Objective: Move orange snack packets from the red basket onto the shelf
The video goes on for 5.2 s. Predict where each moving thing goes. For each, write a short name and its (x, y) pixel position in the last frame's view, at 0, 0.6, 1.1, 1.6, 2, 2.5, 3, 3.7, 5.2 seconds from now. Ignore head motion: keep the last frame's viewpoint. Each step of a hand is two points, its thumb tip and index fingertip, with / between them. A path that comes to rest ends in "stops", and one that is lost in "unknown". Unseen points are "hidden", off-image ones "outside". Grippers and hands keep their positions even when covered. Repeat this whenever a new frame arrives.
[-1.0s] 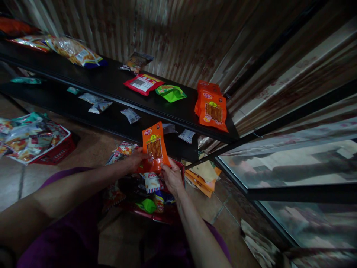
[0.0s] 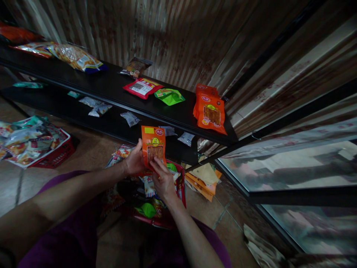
orange snack packet: (154, 148) (157, 152) (157, 156) (159, 163) (160, 160) (160, 163) (158, 166) (158, 160) (163, 162)
left hand: (143, 139)/(161, 148) (147, 141)/(162, 148) (151, 146)/(158, 148) (155, 152)/(158, 149) (155, 150)/(158, 146) (153, 143)/(155, 142) (151, 143)/(152, 142) (151, 148)/(154, 145) (154, 158)/(151, 158)
right hand: (155, 174)/(149, 161) (150, 178)/(147, 163) (174, 158)/(178, 152) (171, 159)/(172, 158) (170, 157)/(172, 156) (170, 158)/(173, 156) (169, 159)/(171, 155) (175, 155)/(175, 154) (180, 154)/(181, 154)

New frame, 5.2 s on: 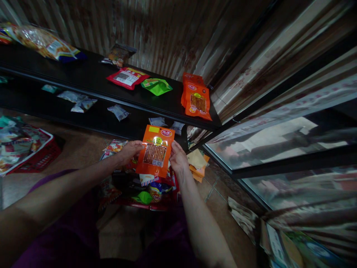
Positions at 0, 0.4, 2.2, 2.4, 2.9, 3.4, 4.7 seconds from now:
orange snack packet: (156, 151) (154, 149) (152, 144) (152, 144) stops
left hand: (147, 148)/(144, 149) (145, 146)/(143, 146) (143, 144)/(143, 142) (143, 144)/(143, 141) (147, 152)/(150, 139) (146, 155)/(150, 139) (153, 162)/(158, 148)
right hand: (171, 142)/(172, 142) (167, 146)/(169, 142) (163, 153)/(166, 145) (164, 153)/(166, 145) (165, 152)/(168, 145) (163, 153)/(167, 141) unknown

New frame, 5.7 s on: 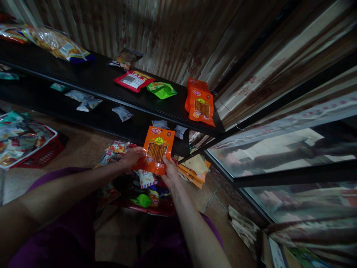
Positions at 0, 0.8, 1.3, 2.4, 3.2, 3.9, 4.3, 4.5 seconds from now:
orange snack packet: (156, 150) (159, 151) (159, 154) (183, 150) (213, 107) (205, 106) stops
left hand: (146, 155)/(146, 155) (147, 161)/(147, 159) (149, 169)/(150, 165) (173, 160)/(167, 160) (201, 113)/(204, 114) (195, 111)/(194, 113) (194, 112)/(191, 106) (194, 113)/(198, 103)
right hand: (162, 156)/(162, 154) (163, 162)/(164, 159) (165, 168)/(167, 162) (188, 175)/(189, 160) (219, 124)/(221, 116) (211, 118)/(211, 110) (212, 122)/(214, 110) (211, 121)/(212, 110)

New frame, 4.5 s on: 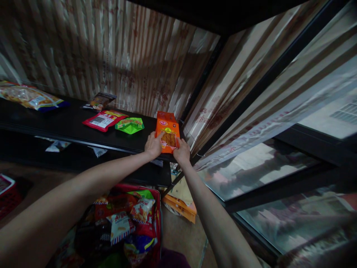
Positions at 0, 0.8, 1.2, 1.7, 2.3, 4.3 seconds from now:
left hand: (159, 143)/(162, 134) (162, 139)/(160, 132) (163, 137)/(160, 130) (163, 138)/(160, 131) (163, 138)/(160, 130) (163, 126)/(161, 120)
right hand: (177, 148)/(177, 138) (171, 143)/(175, 137) (171, 143)/(174, 136) (171, 142)/(174, 136) (171, 142)/(175, 136) (169, 129)/(175, 126)

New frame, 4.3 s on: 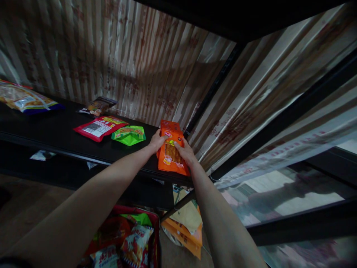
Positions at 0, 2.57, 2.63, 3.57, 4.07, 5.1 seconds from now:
left hand: (167, 137)/(165, 131) (166, 140)/(163, 132) (166, 140)/(163, 132) (166, 140)/(163, 135) (161, 137)/(162, 132) outside/(101, 266)

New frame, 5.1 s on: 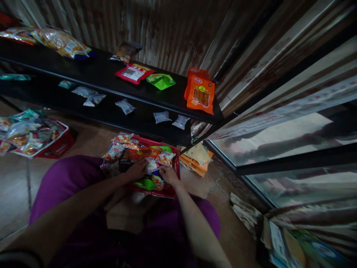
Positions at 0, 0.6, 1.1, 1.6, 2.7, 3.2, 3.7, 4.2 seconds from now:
orange snack packet: (142, 154) (144, 154) (148, 148) (150, 155) (157, 148) (162, 147) (167, 144) (168, 141)
left hand: (146, 170)/(149, 164) (140, 158)/(141, 157) (143, 146)/(142, 148) (147, 148)/(147, 150) (145, 140)/(145, 141) (147, 140)/(149, 138) (146, 144)/(148, 144) (149, 146)/(149, 144)
right hand: (161, 170)/(157, 170) (161, 165)/(158, 166) (162, 162)/(159, 164) (163, 151)/(160, 154) (170, 147)/(171, 145) (177, 148)/(178, 147) (183, 147)/(183, 148) (182, 147)/(183, 146)

